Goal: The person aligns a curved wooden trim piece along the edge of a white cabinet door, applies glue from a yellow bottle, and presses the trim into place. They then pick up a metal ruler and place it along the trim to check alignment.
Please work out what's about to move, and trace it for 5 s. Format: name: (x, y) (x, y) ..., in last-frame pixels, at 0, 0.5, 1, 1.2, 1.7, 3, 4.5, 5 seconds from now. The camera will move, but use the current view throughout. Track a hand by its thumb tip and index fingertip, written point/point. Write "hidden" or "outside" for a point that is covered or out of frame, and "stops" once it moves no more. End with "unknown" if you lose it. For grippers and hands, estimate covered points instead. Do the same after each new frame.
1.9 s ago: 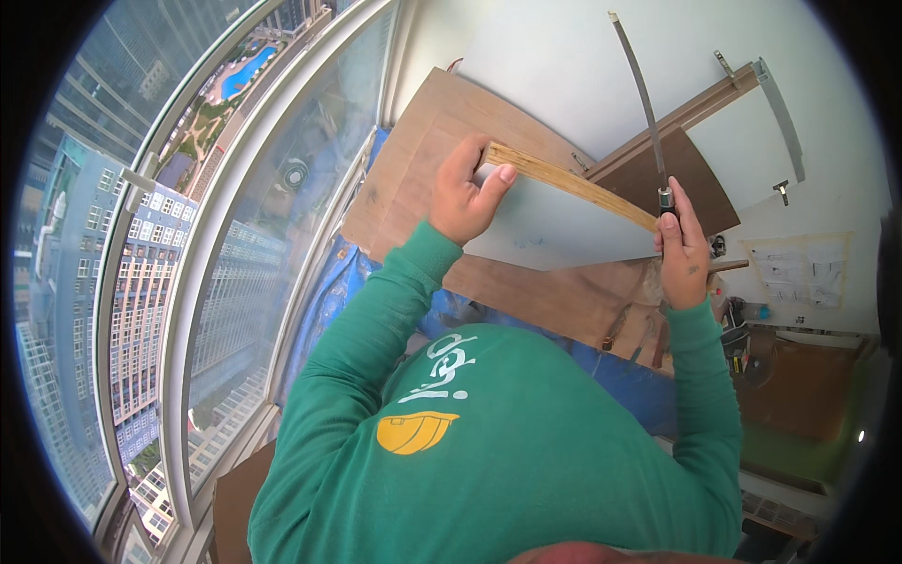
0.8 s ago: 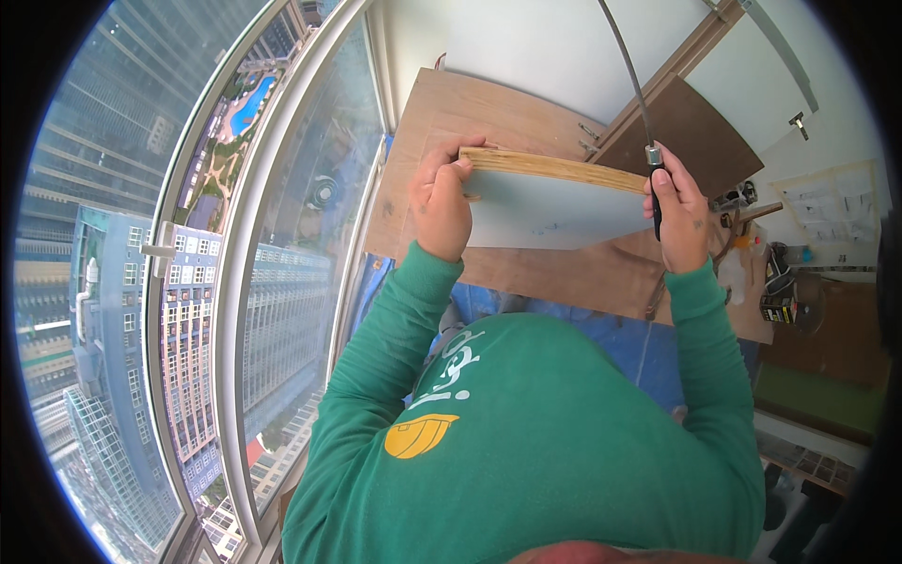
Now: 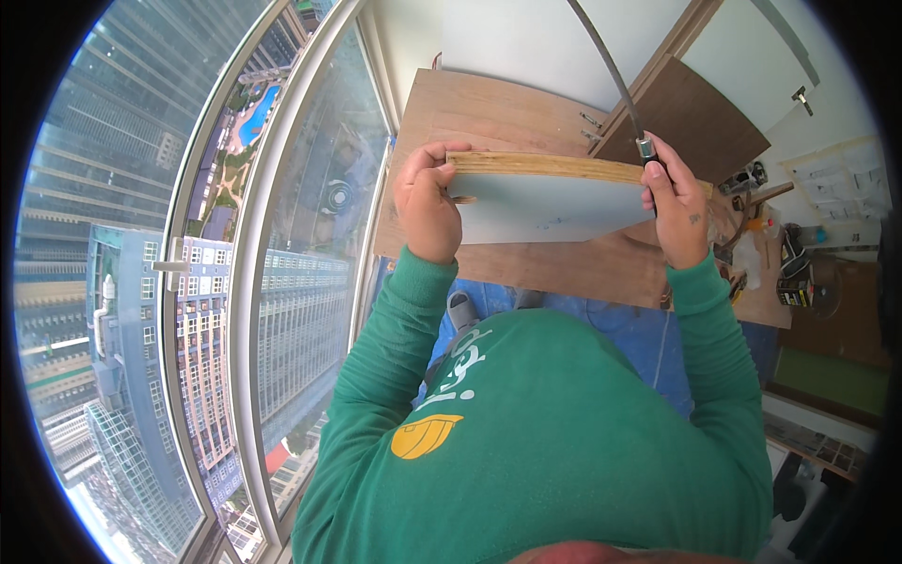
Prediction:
white plywood cabinet door: (550, 199) (568, 203) (580, 200) (549, 200) (507, 197) (518, 201) (492, 205) (461, 210)
long metal file with black handle: (627, 99) (611, 97) (638, 97) (674, 94) (737, 232) hidden hidden (691, 209)
left hand: (439, 166)/(464, 146) (422, 168)/(440, 148) (411, 159)/(431, 150) (407, 160)/(413, 156) (357, 179)/(377, 150) (328, 164)/(366, 139) (350, 154)/(341, 151) (312, 155)/(307, 161)
right hand: (648, 162)/(641, 138) (634, 173)/(632, 144) (644, 168)/(638, 142) (662, 174)/(648, 146) (698, 251)/(694, 254) (675, 242)/(672, 251) (679, 240)/(678, 246) (672, 226)/(672, 230)

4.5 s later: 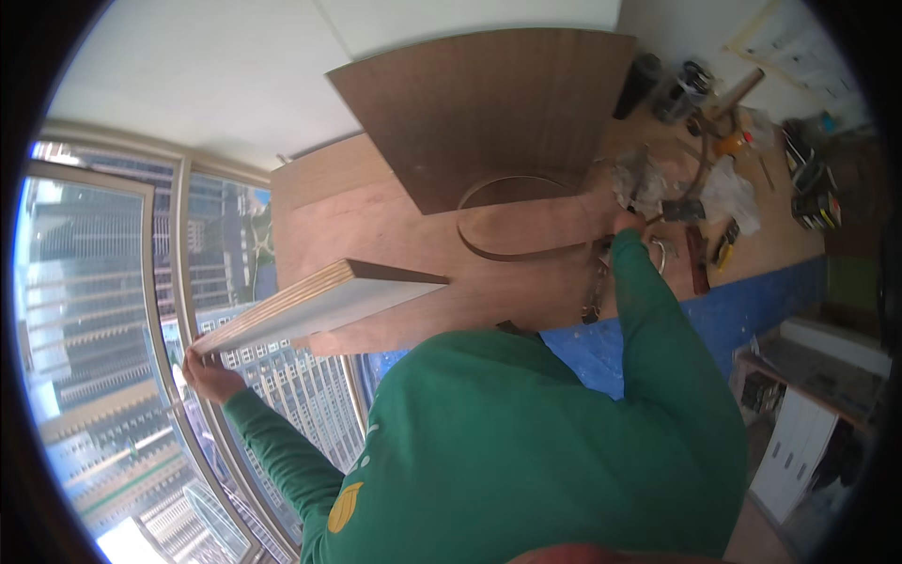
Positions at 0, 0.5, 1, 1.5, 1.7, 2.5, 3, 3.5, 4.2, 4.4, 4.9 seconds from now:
white plywood cabinet door: (321, 305) (313, 310) (316, 310) (321, 291) (331, 291) (332, 311) (315, 323) (325, 339) (340, 325) (330, 323) (275, 354)
yellow glue bottle with red cap: (731, 142) (731, 142) (731, 142) (731, 142) (731, 142) (731, 142) (731, 142) (727, 146) (728, 163) (748, 168) (233, 351)
left hand: (188, 351)/(187, 347) (177, 357)/(183, 351) (180, 355)/(184, 348) (187, 348)/(188, 330) (198, 340)/(189, 332) (189, 311)/(200, 300) (190, 326)/(188, 322) (209, 345)/(210, 341) (232, 343)/(230, 335) (238, 330)/(237, 322) (258, 321)/(260, 332)
right hand: (625, 207)/(629, 212) (603, 197)/(609, 199) (593, 195)/(602, 193) (629, 247)/(630, 246) (636, 296)/(635, 305) (705, 219)/(701, 227) (724, 140)/(732, 150) (719, 135)/(717, 141) (738, 168)/(730, 158) (757, 171)/(756, 152) (448, 218)/(370, 62)

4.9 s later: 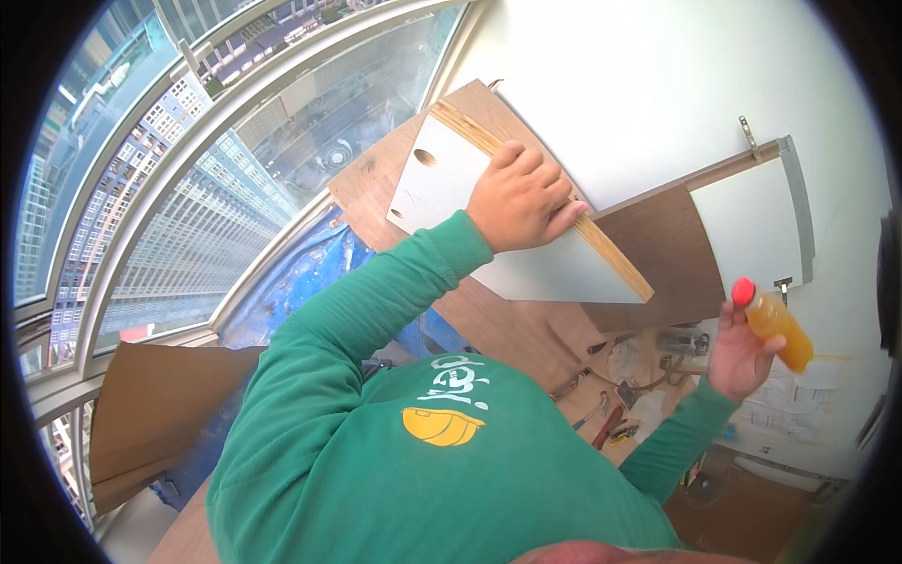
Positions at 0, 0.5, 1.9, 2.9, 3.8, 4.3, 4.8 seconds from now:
white plywood cabinet door: (514, 219) (480, 202) (485, 202) (480, 202) (481, 205) (480, 203) (483, 198)
yellow glue bottle with red cap: (774, 327) (553, 43) (479, 50) (454, 63) (463, 60) (513, 1) (473, 52)
left hand: (579, 206)/(548, 200) (585, 199)/(565, 191) (599, 199)/(578, 187) (603, 192)/(584, 180) (598, 201)/(576, 191) (596, 206)/(568, 196) (593, 203)/(587, 185)
right hand: (778, 345)/(770, 300) (563, 33)/(553, 35) (474, 91)/(488, 48) (455, 90)/(468, 57) (460, 89)/(477, 61) (486, 25)/(512, 11) (468, 94)/(483, 71)

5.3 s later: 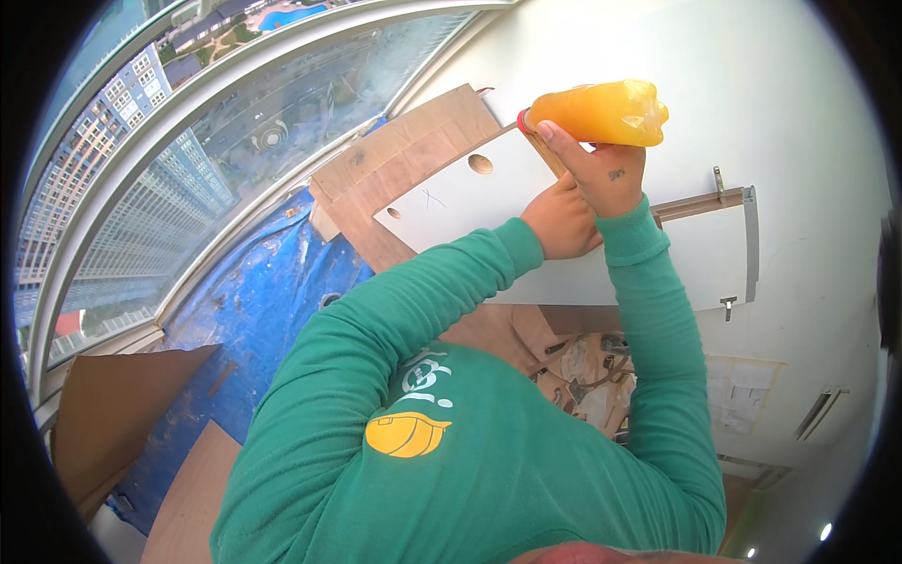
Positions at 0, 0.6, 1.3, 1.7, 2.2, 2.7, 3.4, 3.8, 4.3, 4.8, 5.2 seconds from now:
white plywood cabinet door: (502, 213) (507, 212) (513, 216) (566, 257) (537, 255) (518, 256) (503, 261) (528, 261) (546, 253) (550, 263) (554, 260)
yellow glue bottle with red cap: (598, 114) (609, 107) (689, 317) (597, 383) (598, 385) (594, 362) (600, 337) (592, 335) (596, 335) (604, 334) (604, 334)
left hand: (611, 231)/(616, 207) (613, 228)/(595, 214) (604, 223)/(584, 211) (587, 206)/(573, 195) (570, 180)/(550, 168) (558, 187)/(529, 174) (547, 192)/(513, 179) (559, 196)/(530, 185) (569, 198)/(546, 188) (570, 207)/(547, 197) (570, 204)/(551, 198)
right hand: (545, 134)/(562, 104) (558, 123)/(571, 103) (697, 317)/(673, 307) (569, 378)/(550, 381) (570, 382)/(557, 379) (572, 358)/(562, 355) (581, 333)/(575, 330) (581, 334)/(568, 333) (585, 335)/(570, 334) (590, 358)/(581, 356) (606, 346)/(595, 349)

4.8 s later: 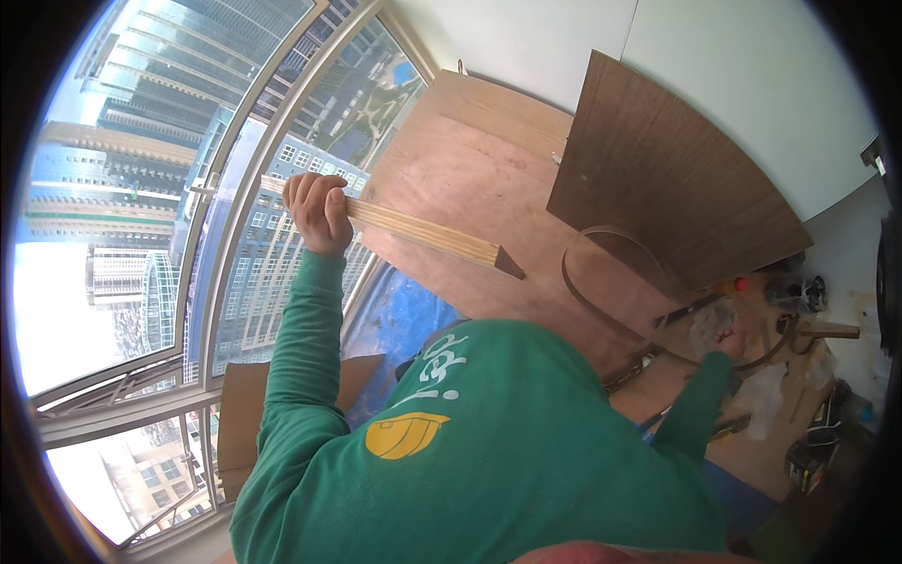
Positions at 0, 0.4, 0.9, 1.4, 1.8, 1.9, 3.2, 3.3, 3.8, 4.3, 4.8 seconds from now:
white plywood cabinet door: (416, 234) (410, 230) (406, 244) (400, 237) (403, 234) (402, 233) (397, 233) (398, 234) (398, 235) stops
left hand: (339, 187)/(344, 186) (345, 182)/(348, 184) (346, 184)/(349, 181) (287, 212)/(263, 189) (290, 219)/(269, 186) (290, 221)/(269, 187) (300, 221)/(283, 183) (299, 218)/(283, 181) (295, 218)/(286, 187) (281, 210)/(283, 184) (279, 204)/(278, 191)
right hand: (743, 323)/(733, 322) (724, 308)/(712, 314) (491, 274)/(510, 228) (484, 264)/(497, 244) (486, 262)/(498, 244) (486, 262)/(498, 246) (484, 263)/(491, 242) (484, 263)/(491, 242) (484, 265)/(490, 248) (485, 265)/(492, 250) (479, 270)/(486, 252)

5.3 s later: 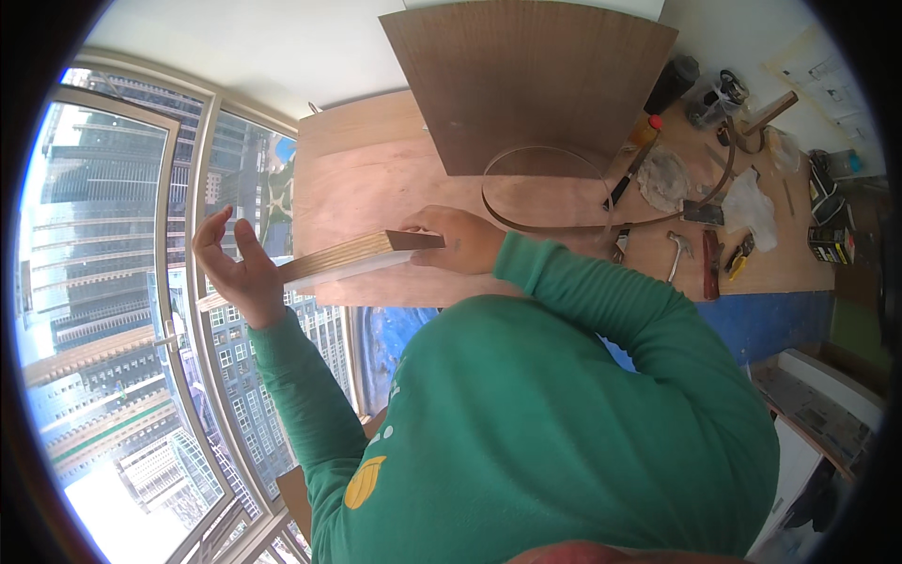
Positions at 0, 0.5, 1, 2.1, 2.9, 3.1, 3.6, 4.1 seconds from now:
white plywood cabinet door: (338, 264) (359, 253) (356, 251) (333, 265) (317, 286) (313, 289) (323, 273) (316, 277)
brown wood edge trim strip: (564, 230) (564, 230) (561, 233) (464, 274) (294, 217) (293, 217) (306, 222) (292, 241)
left hand: (235, 224)/(231, 217) (253, 194)/(254, 193) (260, 195)/(248, 182) (259, 202)/(260, 200) (247, 226)/(243, 202) (228, 239)/(239, 210) (216, 231)/(228, 209) (215, 226)/(215, 207)
right hand: (416, 250)/(412, 228) (608, 170)/(592, 179) (603, 177)/(584, 180) (490, 238)/(426, 195) (312, 226)/(303, 176) (325, 215)/(317, 168) (372, 230)/(358, 173) (383, 220)/(376, 174)

